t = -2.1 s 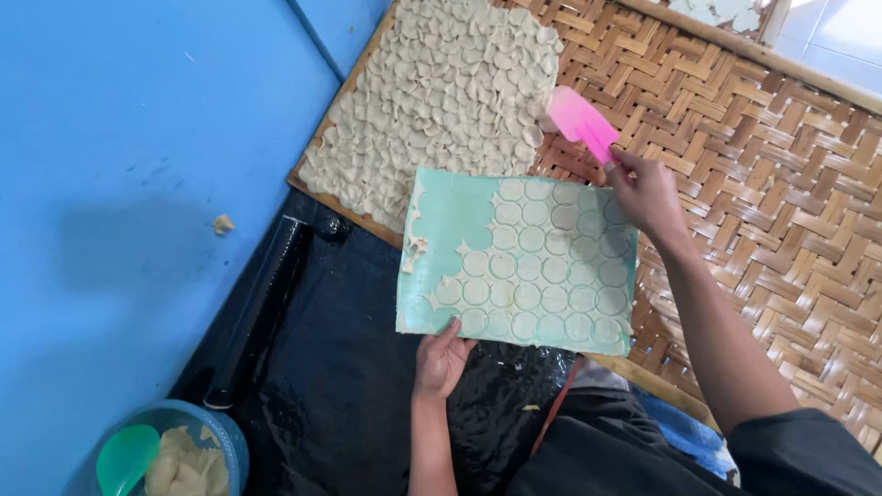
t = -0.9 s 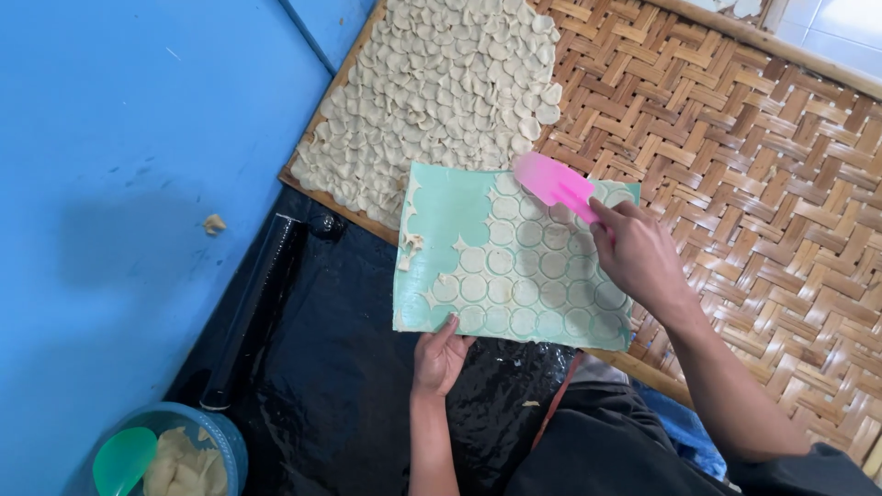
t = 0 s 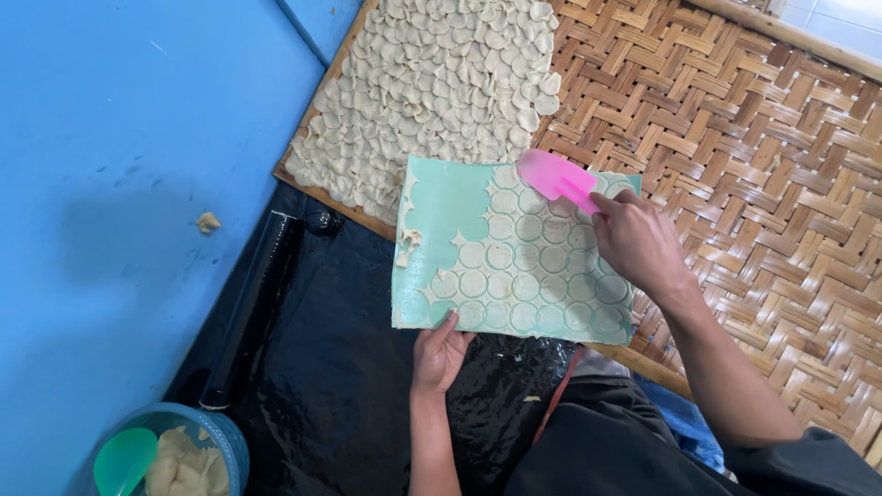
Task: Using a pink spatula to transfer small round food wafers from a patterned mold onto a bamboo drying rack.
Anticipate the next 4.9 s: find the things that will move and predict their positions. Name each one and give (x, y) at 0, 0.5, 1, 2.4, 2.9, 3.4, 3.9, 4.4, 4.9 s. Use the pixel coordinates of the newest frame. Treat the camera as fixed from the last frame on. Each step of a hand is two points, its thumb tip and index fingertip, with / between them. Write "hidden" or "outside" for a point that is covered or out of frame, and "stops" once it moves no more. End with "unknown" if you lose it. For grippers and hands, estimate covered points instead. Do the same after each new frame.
pink spatula: (560, 180) (545, 188) (596, 86) (557, 166) (565, 163) (558, 163) (551, 148) (589, 57) (606, 53)
mint green patterned mold sheet: (515, 251) (514, 250) (511, 250) (492, 231) stops
small round dough wafer: (506, 176) (494, 176) (550, 72) (553, 66) (553, 66) (553, 66) (553, 66) hidden hidden
small round dough wafer: hidden hidden (529, 177) (507, 155) (509, 154) (509, 154) (511, 121) (553, 37) (553, 46)
small round dough wafer: (503, 201) (503, 203) (500, 202) (482, 182) stops
small round dough wafer: (531, 203) (529, 202) (528, 201) (508, 179) stops
left hand: (452, 313)/(456, 287) (449, 312)/(456, 288) (446, 312)/(453, 288) (436, 296)/(439, 272) stops
right hand: (598, 216)/(594, 198) (587, 224)/(581, 206) (619, 132)/(620, 116) (591, 209)/(591, 186) (594, 201)/(596, 183) (596, 200)/(590, 181) (593, 189)/(583, 174) (610, 97)/(615, 84) (630, 96)/(632, 70)

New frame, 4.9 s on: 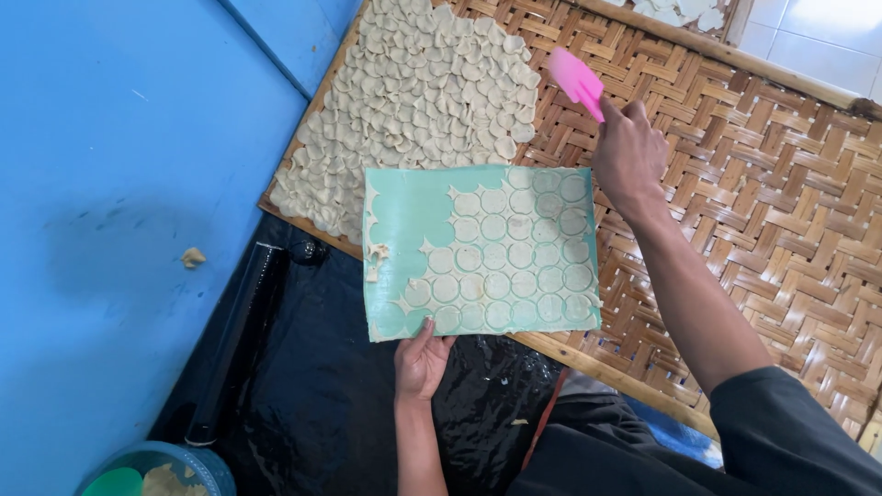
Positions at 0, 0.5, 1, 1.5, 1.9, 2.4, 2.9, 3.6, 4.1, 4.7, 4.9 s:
pink spatula: (579, 83) (527, 198) (516, 206) (505, 212) (540, 150) (570, 66) (585, 68) (531, 191) (505, 190) (505, 189) (549, 184)
small round dough wafer: (467, 204) (468, 205) (466, 205) (458, 206) (495, 134) (532, 51) (531, 58) (531, 58) hidden hidden hidden
right hand: (604, 122)/(604, 98) (568, 235)/(562, 215) (557, 236)/(553, 219) (552, 242)/(544, 223) (577, 198)/(568, 181) (594, 106)/(596, 92) (610, 111)/(611, 90) (572, 226)/(566, 206) (546, 224)/(543, 205) (550, 226)/(537, 204) (585, 224)/(583, 201)

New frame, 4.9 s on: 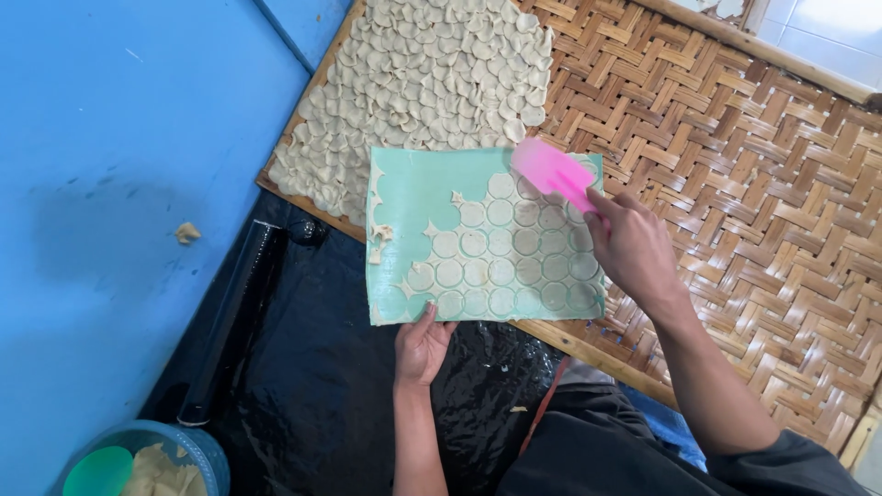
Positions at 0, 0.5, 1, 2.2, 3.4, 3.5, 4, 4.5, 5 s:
pink spatula: (555, 172) (558, 190) (561, 203) (559, 189) (586, 81) (587, 70) (597, 66) (588, 167) (590, 165)
small round dough wafer: (500, 186) (503, 184) (505, 186) (506, 186) (549, 56) stops
right hand: (590, 214)/(589, 190) (592, 227)/(589, 208) (598, 238)/(594, 219) (597, 224)/(595, 207) (610, 128)/(609, 115) (612, 110)/(613, 97) (621, 108)/(623, 86) (623, 204)/(623, 185) (620, 204)/(622, 185)

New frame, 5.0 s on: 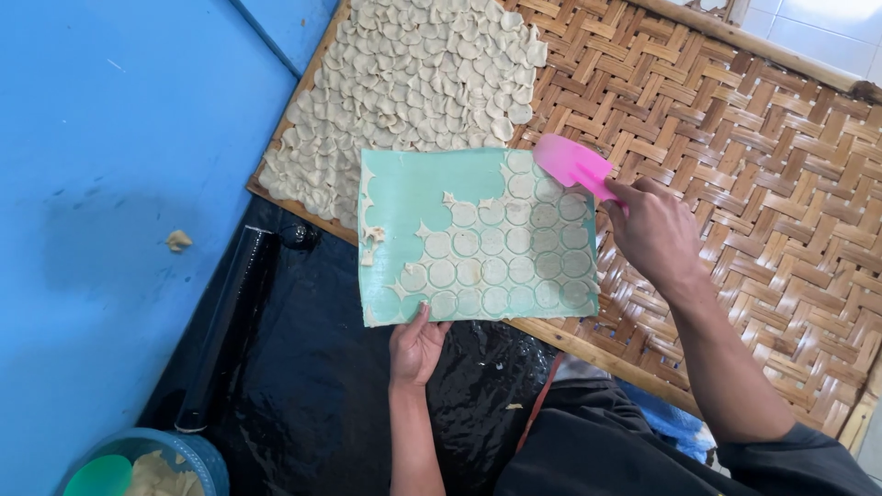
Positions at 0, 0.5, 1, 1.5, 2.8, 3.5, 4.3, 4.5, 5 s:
pink spatula: (576, 165) (558, 176) (579, 93) (592, 90) (572, 177) (566, 186) (582, 139) (585, 106) (592, 97)
small round dough wafer: (520, 161) (511, 160) (541, 69) (545, 69) (545, 69) (545, 69) (545, 69) hidden hidden
small round dough wafer: (521, 185) (518, 184) (519, 183) (524, 184) (519, 181) (518, 181) (538, 122) (539, 92) (540, 87)
right hand: (607, 203)/(608, 184) (599, 206)/(596, 190) (605, 138)/(605, 127) (613, 133)/(618, 115) (611, 217)/(608, 197) (613, 222)/(608, 204) (619, 186)/(613, 171) (615, 150)/(614, 136) (619, 142)/(621, 120)

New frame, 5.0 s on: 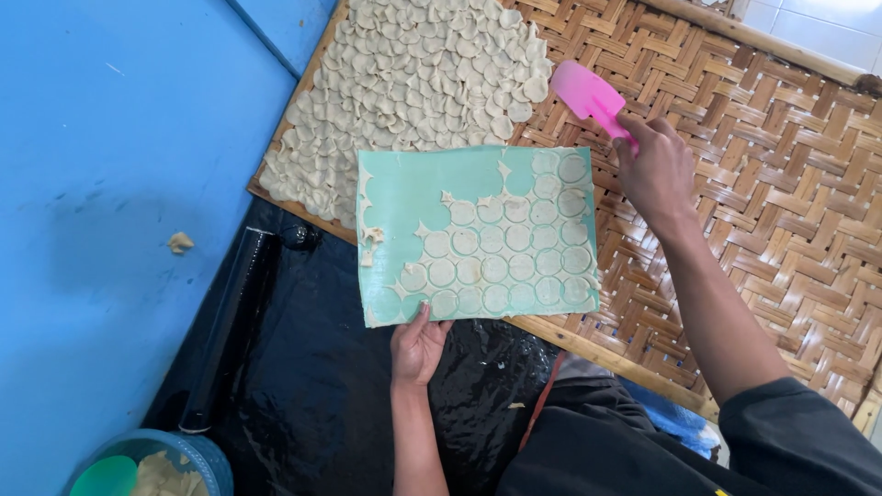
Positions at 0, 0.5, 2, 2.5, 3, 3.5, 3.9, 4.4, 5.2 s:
pink spatula: (590, 96) (622, 169) (591, 114) (596, 58) (601, 55) (563, 144) (503, 201) stops
mint green patterned mold sheet: (478, 233) (476, 233) (476, 232) (479, 231) (478, 232) (457, 227) stops
small round dough wafer: (572, 168) (571, 168) (548, 92) (553, 44) stops
small round dough wafer: (463, 212) (460, 212) (459, 212) (463, 210) (462, 211) (443, 205) stops
right hand: (617, 141)/(619, 118) (654, 214)/(656, 191) (634, 161)/(625, 145) (624, 99)/(625, 86) (627, 99)/(630, 77) (605, 186)/(599, 163) (547, 232)/(539, 210) (547, 243)/(539, 222) (542, 240)/(537, 220)

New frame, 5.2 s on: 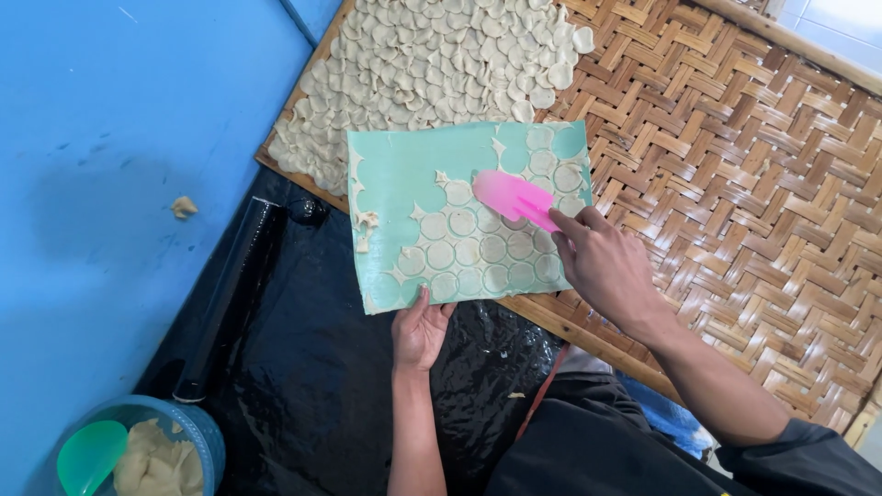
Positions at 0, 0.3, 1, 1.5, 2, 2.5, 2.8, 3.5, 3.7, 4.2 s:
pink spatula: (517, 198) (513, 194) (512, 193) (607, 51) (630, 30) (633, 29) (596, 80) (450, 209) (433, 206) (432, 199)
mint green patterned mold sheet: (471, 214) (472, 214) (476, 212) (476, 212) (479, 213) (477, 213) (468, 209) (431, 241) stops
small round dough wafer: (459, 193) (458, 194) (465, 183) (561, 26) (592, 36) (572, 37) stops
left hand: (421, 288)/(430, 266) (421, 288)/(429, 264) (424, 287)/(432, 263) (424, 287)/(433, 264) (425, 285)/(434, 263) (428, 284)/(434, 260) (399, 278)/(406, 256) (331, 259)/(352, 241) stops
right hand: (556, 234)/(552, 214) (553, 229)/(549, 211) (561, 232)/(550, 214) (630, 104)/(626, 92) (652, 70)/(653, 58) (661, 78)/(665, 53) (632, 141)/(631, 113) (504, 237)/(493, 213) (493, 233)/(473, 211) (494, 219)/(466, 201)

